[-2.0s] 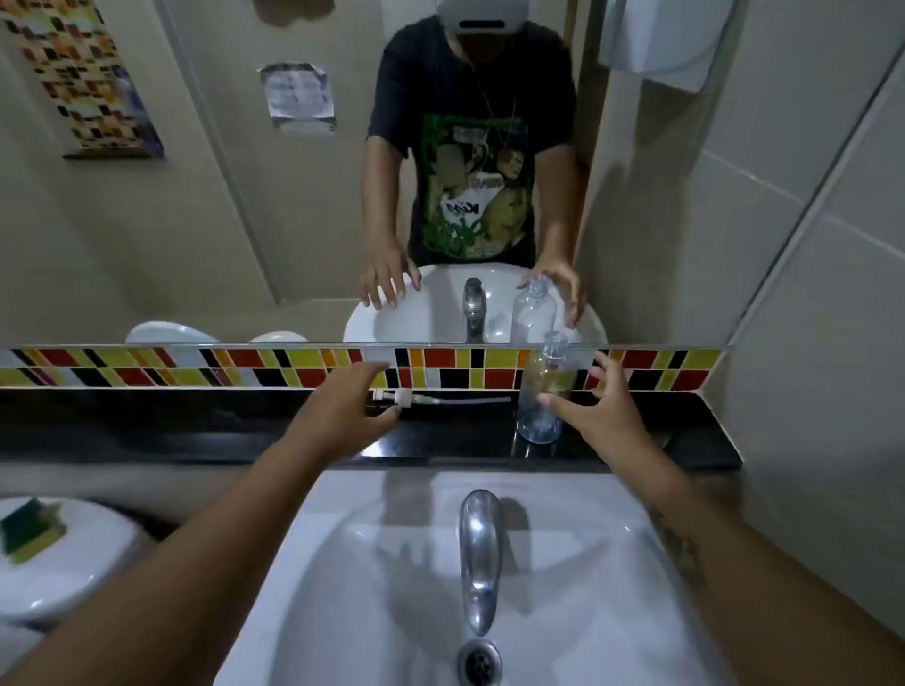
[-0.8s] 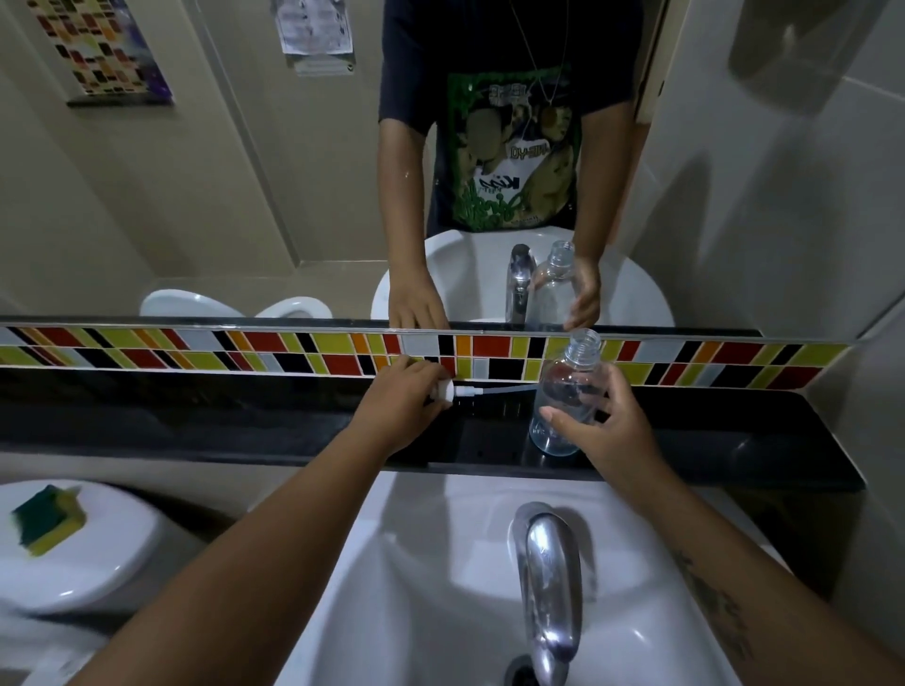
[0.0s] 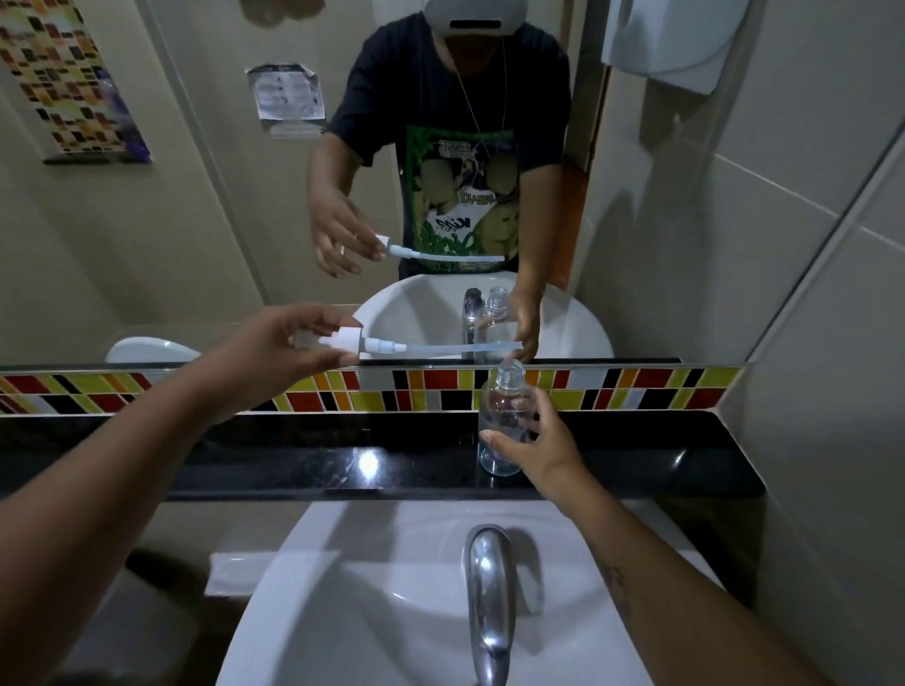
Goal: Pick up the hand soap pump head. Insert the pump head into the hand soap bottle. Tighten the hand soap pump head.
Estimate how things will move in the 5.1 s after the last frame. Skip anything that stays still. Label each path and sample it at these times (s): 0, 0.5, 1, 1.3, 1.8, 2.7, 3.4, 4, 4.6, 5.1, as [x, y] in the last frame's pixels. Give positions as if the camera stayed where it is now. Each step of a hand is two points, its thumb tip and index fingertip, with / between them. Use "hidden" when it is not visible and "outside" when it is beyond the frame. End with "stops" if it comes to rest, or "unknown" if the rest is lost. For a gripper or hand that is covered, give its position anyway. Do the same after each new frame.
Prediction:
white soap pump head with tube: [349, 341] [365, 328] [457, 258] [523, 286] [521, 341] [511, 353] stops
left hand: [358, 362]/[367, 337] [362, 349]/[376, 321] [448, 271]/[480, 245] [529, 307]/[535, 276] [523, 363]/[524, 328] [518, 377]/[512, 307] [510, 444]/[484, 372] [517, 435]/[500, 381] stops
right hand: [482, 434]/[510, 388] [482, 433]/[511, 385] [478, 433]/[510, 386] [479, 436]/[505, 388] [482, 435]/[508, 390] [478, 432]/[509, 384] [528, 396]/[533, 344] [495, 376]/[502, 349] [497, 370]/[502, 344] [498, 372]/[496, 337]

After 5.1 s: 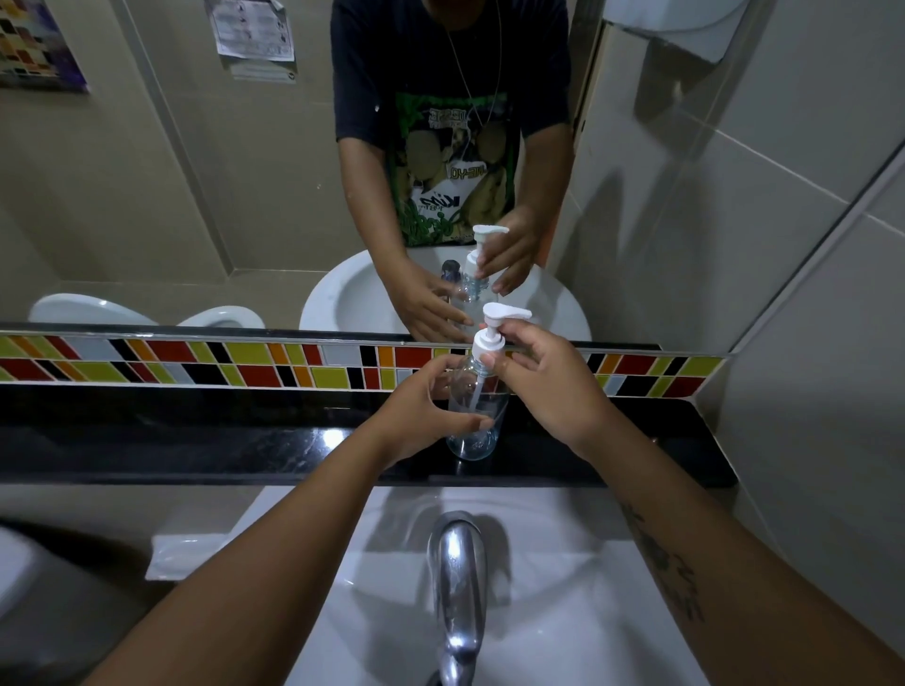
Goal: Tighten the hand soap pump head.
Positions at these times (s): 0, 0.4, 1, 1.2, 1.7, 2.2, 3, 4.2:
left hand: [490, 424]/[478, 364] [487, 425]/[478, 367] [486, 425]/[476, 367] [486, 426]/[477, 367] [489, 424]/[479, 364] [489, 423]/[478, 367] [495, 428]/[461, 343] [495, 407]/[483, 352]
right hand: [478, 353]/[478, 315] [476, 356]/[473, 319] [475, 354]/[470, 317] [490, 358]/[485, 319] [492, 367]/[492, 322] [475, 357]/[482, 331] [479, 351]/[471, 325] [483, 355]/[476, 327]

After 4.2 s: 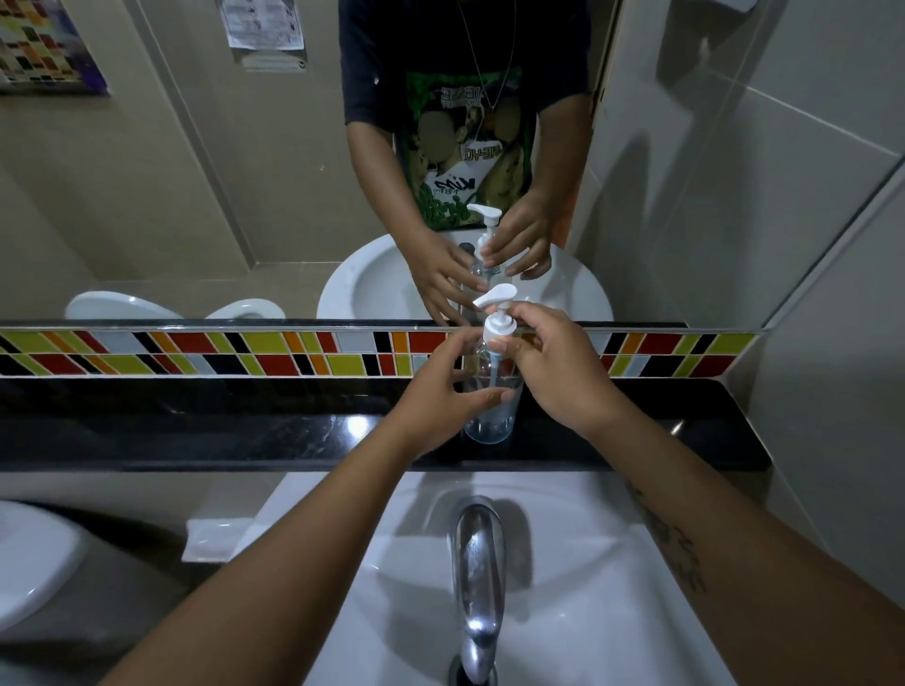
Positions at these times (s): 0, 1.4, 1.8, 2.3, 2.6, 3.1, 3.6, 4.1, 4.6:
left hand: [511, 390]/[498, 334] [510, 386]/[500, 327] [493, 399]/[472, 316] [503, 381]/[485, 324] [502, 380]/[488, 324] [500, 379]/[492, 325] [496, 380]/[484, 326] [494, 376]/[489, 321] [469, 409]/[461, 357]
right hand: [497, 337]/[490, 308] [501, 337]/[499, 303] [484, 335]/[491, 298] [502, 296]/[508, 250] [497, 292]/[490, 263] [504, 291]/[478, 279] [466, 298]/[489, 265] [488, 306]/[491, 252] [498, 416]/[512, 358]

